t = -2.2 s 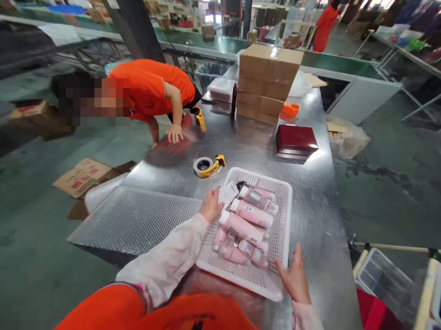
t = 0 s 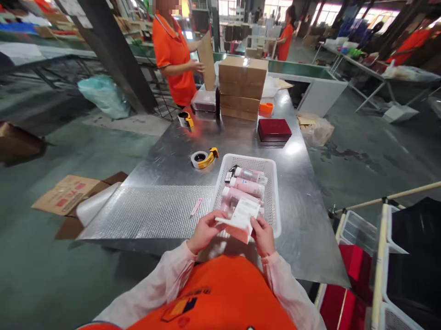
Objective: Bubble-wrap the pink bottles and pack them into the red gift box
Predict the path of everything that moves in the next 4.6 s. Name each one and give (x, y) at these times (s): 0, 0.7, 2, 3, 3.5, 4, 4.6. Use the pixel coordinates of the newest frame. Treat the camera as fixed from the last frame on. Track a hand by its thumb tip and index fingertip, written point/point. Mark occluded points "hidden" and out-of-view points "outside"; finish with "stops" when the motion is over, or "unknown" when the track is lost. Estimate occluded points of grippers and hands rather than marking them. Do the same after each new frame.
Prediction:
white shipping label: (240, 218) (244, 227) (204, 205) (213, 204) (213, 206) (211, 207) (211, 210)
large pink bottle: (250, 176) (250, 176) (247, 170) (261, 191) (261, 194) (271, 200) (277, 204)
right hand: (251, 217)/(248, 219) (266, 203)/(263, 201) (249, 173)/(251, 170) (264, 192)/(255, 186) (263, 191)/(255, 190) (282, 203)/(263, 191) (289, 201)/(266, 192)

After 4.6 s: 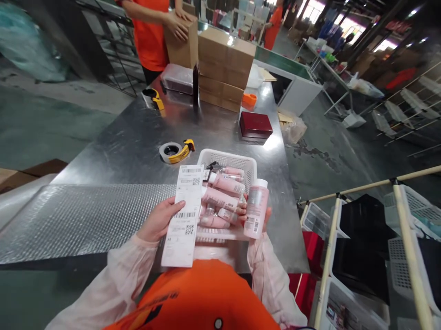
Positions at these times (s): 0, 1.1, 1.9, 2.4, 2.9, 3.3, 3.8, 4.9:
white shipping label: (184, 215) (188, 215) (200, 203) (200, 202) (199, 202) (198, 203) (195, 204) (183, 187)
large pink bottle: (256, 209) (255, 209) (254, 210) (253, 210) (252, 211) (252, 210) hidden (221, 168)
left hand: (191, 204)/(189, 201) (197, 205)/(200, 200) (199, 202)/(202, 197) (197, 204)/(202, 199) (195, 206)/(201, 200) (196, 200)/(199, 200) (194, 197)/(195, 199) (183, 176)/(185, 179)

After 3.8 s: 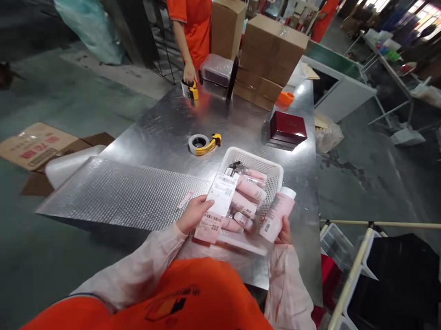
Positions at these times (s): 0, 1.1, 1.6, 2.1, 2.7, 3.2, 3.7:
white shipping label: (216, 208) (207, 187) (208, 188) (209, 188) (210, 191) stops
small pink bottle: (256, 174) (252, 169) (252, 172) (252, 176) (251, 183) (252, 185) (255, 187)
left hand: (217, 201)/(217, 202) (209, 175)/(209, 178) unknown

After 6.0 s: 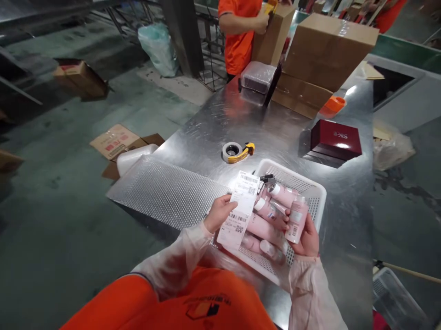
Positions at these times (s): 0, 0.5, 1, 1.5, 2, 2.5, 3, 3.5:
white shipping label: (238, 210) (236, 210) (232, 209) (231, 208) (228, 207) (234, 210) stops
small pink bottle: (296, 221) (308, 198) (292, 188) stops
small black and white box: (260, 187) (260, 187) (260, 187) (259, 187) (262, 189) (272, 215) (272, 220) (272, 224)
left hand: (241, 204)/(240, 201) (238, 203)/(238, 201) (235, 202)/(234, 200) (233, 200)/(232, 199) (231, 199)/(231, 197) (237, 204)/(236, 201) stops
right hand: (306, 211)/(293, 207) (299, 200)/(307, 189) (293, 193)/(292, 183) (260, 191)/(263, 180) (262, 201)/(263, 180) (269, 223)/(275, 203) (276, 216)/(268, 208) (274, 216)/(262, 208)

